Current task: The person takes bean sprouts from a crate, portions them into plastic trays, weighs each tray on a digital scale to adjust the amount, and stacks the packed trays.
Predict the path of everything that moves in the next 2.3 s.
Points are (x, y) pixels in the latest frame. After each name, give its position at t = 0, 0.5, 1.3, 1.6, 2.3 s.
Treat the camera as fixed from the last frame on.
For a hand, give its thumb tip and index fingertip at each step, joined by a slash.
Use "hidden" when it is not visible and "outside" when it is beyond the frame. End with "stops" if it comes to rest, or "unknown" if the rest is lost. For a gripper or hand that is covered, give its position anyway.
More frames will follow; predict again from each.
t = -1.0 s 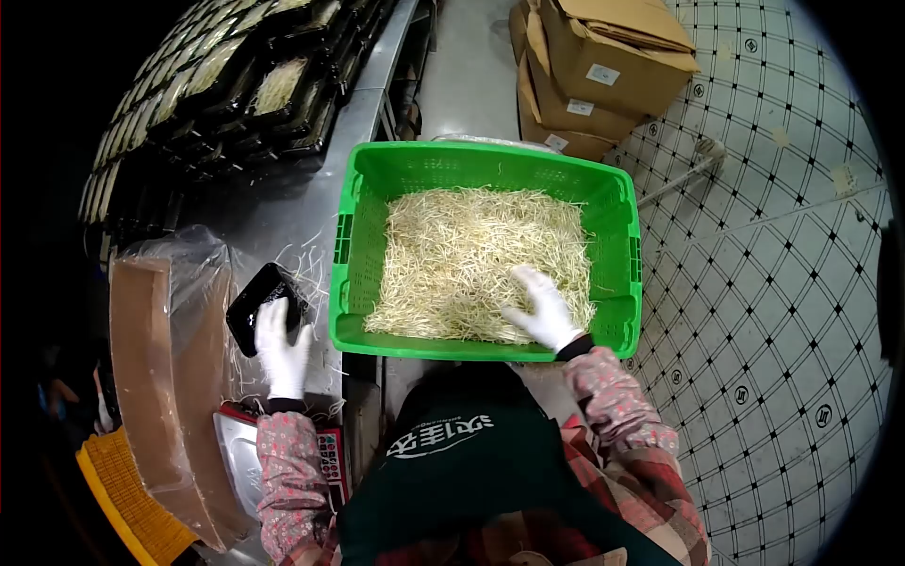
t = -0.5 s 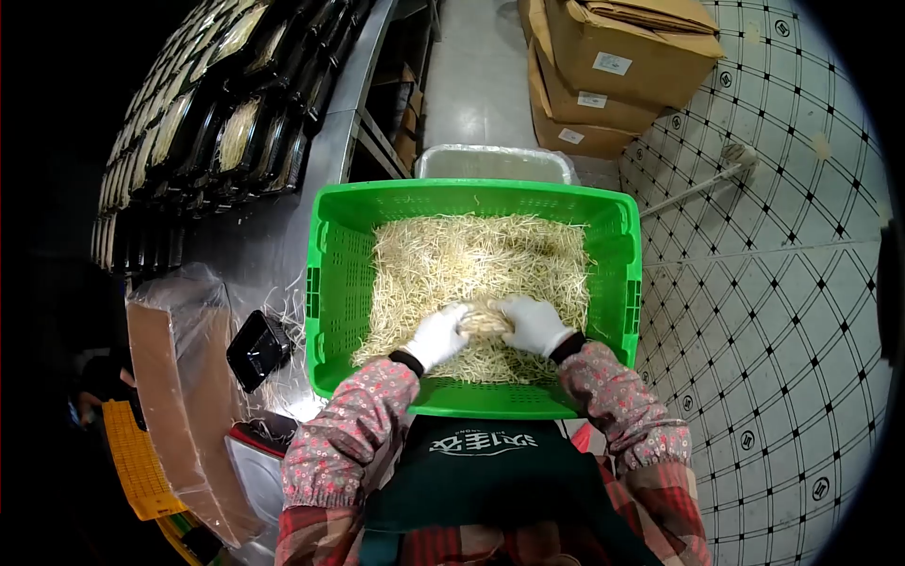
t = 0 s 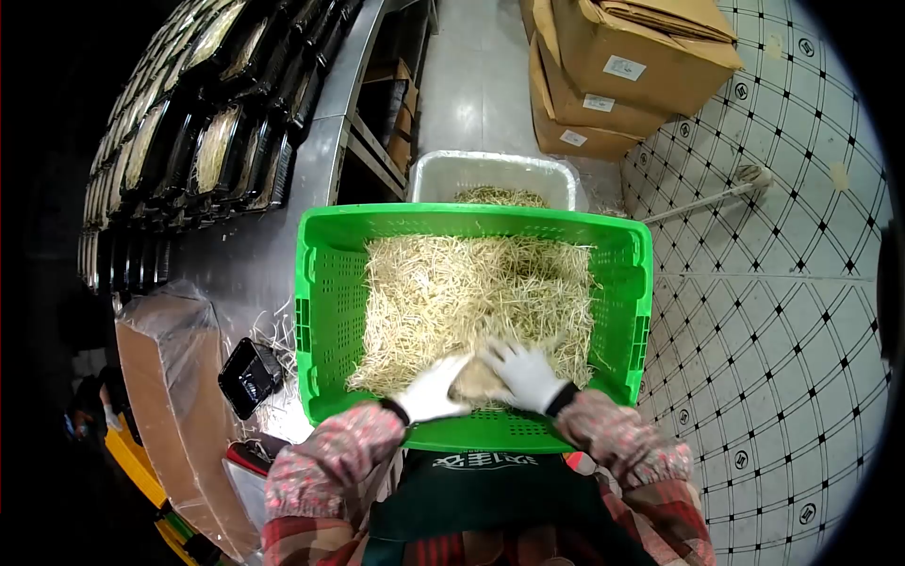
handful of bean sprouts: (477, 379) (473, 366) (477, 371) (464, 383) (533, 324)
left hand: (470, 408)/(471, 352) (466, 358)/(465, 338) (445, 394)/(443, 339) (439, 391)/(454, 359) (507, 351)/(524, 295)
right hand: (488, 393)/(483, 349) (459, 333)/(464, 309) (514, 382)/(505, 333) (553, 343)/(557, 306) (544, 357)/(555, 303)

